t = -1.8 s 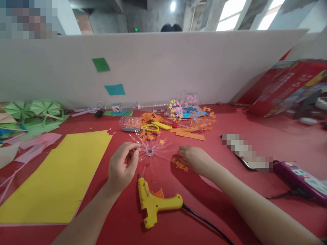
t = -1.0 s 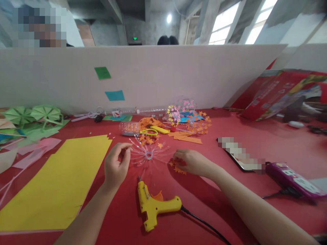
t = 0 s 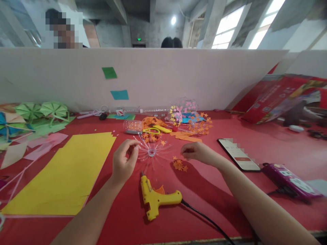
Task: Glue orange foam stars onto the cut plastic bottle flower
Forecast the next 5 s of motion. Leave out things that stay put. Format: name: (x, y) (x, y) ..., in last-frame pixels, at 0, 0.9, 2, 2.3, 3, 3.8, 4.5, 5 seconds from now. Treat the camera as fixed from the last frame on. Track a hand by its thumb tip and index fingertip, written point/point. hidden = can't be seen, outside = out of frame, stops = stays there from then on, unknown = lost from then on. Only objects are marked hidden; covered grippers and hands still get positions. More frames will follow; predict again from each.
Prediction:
yellow hot glue gun: (155, 198) (155, 198) (160, 175) (169, 174) (174, 171) stops
orange foam star: (182, 152) (146, 151) (130, 141) (142, 148) (145, 153) stops
left hand: (138, 147)/(140, 146) (147, 153)/(150, 158) (130, 143)/(131, 149) (141, 151)/(141, 157) (144, 154)/(145, 160) stops
right hand: (184, 154)/(182, 157) (155, 158)/(144, 152) (166, 177)/(161, 168) (166, 177)/(163, 170) (168, 176)/(173, 178) (166, 175)/(175, 179) stops

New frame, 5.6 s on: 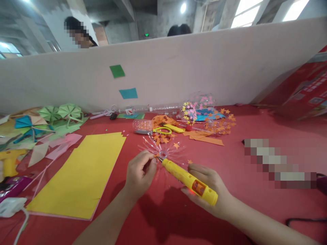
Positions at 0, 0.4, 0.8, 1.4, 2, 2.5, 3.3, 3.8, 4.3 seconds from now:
yellow hot glue gun: (189, 181) (187, 181) (179, 195) (171, 208) stops
orange foam star: (157, 157) (156, 156) (142, 147) (159, 156) (158, 157) (170, 158) (170, 157) (169, 158) (169, 155)
left hand: (154, 159)/(156, 167) (154, 160)/(156, 166) (139, 150)/(142, 157) (157, 158)/(159, 167) (159, 159)/(159, 167) (166, 160)/(168, 151) (165, 158)/(169, 154) (164, 159)/(169, 156) (165, 155)/(167, 157)
right hand: (182, 186)/(195, 194) (181, 184)/(194, 193) (178, 201)/(179, 198) (176, 187)/(174, 184) (179, 155)/(178, 160) (175, 156)/(175, 159) (173, 155)/(172, 158) stops

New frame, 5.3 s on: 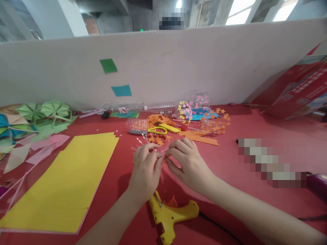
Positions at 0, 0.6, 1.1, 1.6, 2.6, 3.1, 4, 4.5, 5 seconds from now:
yellow hot glue gun: (167, 215) (167, 215) (167, 215) (167, 215) (167, 215) (167, 215) (162, 218) (174, 173) (179, 177)
orange foam star: hidden hidden hidden hidden (191, 163) (180, 165) (139, 150) (140, 150) (145, 153)
left hand: (159, 158)/(163, 160) (157, 159)/(161, 151) (147, 155)/(146, 159) (142, 154)/(136, 168) (147, 158)/(145, 165) (159, 172)/(161, 175) (138, 153)/(138, 157) (139, 154)/(140, 155) (143, 155)/(144, 157)
right hand: (167, 157)/(167, 160) (169, 156)/(167, 157) (181, 144)/(173, 146) (195, 166)/(193, 170) (194, 163)/(194, 166) (182, 164)/(185, 168) (181, 215)/(170, 211) (171, 177)/(171, 174) (172, 185)/(179, 188)

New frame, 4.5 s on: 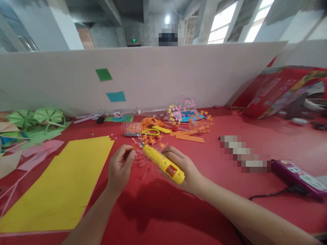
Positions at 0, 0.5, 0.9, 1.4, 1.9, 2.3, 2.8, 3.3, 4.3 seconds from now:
orange foam star: (134, 148) (139, 151) stops
left hand: (134, 152)/(135, 153) (137, 153)/(138, 154) (140, 154)/(141, 157) stops
right hand: (161, 168)/(161, 165) (162, 174)/(168, 177) (163, 172)/(170, 176) (162, 173)/(168, 176) stops

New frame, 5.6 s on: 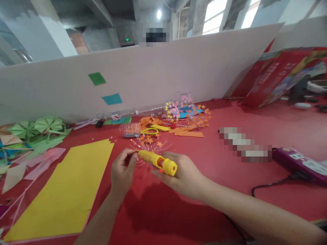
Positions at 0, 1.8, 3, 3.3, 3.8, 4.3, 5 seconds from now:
yellow hot glue gun: (157, 162) (137, 137) (138, 143) (142, 143) (152, 149) (175, 152) (175, 160)
orange foam star: (136, 152) (145, 161) (143, 170) (149, 174) (160, 183) (133, 150) (140, 154)
long translucent glue stick: hidden hidden (236, 156) (221, 136) (225, 181) (235, 146) (229, 161)
left hand: (136, 154)/(136, 156) (142, 162)/(142, 166) (142, 170)/(143, 171) (148, 172)/(149, 174) (157, 181)/(159, 184) (133, 152)/(133, 156) (140, 156)/(140, 161)

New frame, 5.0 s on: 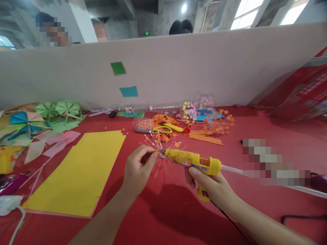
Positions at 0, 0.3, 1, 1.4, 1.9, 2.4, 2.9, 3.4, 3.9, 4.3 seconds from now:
yellow hot glue gun: (197, 165) (196, 165) (195, 165) (195, 165) (195, 165) (197, 162) (199, 158) (168, 144) (169, 148) (171, 150)
orange foam star: (157, 151) (156, 151) (156, 151) (156, 151) (156, 151) (156, 151) (166, 163) (181, 185) (184, 191) (186, 191)
long translucent glue stick: (273, 181) (272, 181) (271, 181) (271, 181) (270, 183) (281, 186) (293, 189) (263, 175) (295, 180) (275, 191)
left hand: (156, 153)/(156, 158) (155, 152)/(156, 158) (155, 152)/(156, 158) (155, 153)/(156, 158) (155, 153)/(156, 157) (155, 153)/(156, 158) (165, 164)/(164, 169) (182, 186)/(182, 191) (184, 190)/(187, 198) (184, 190)/(187, 196)

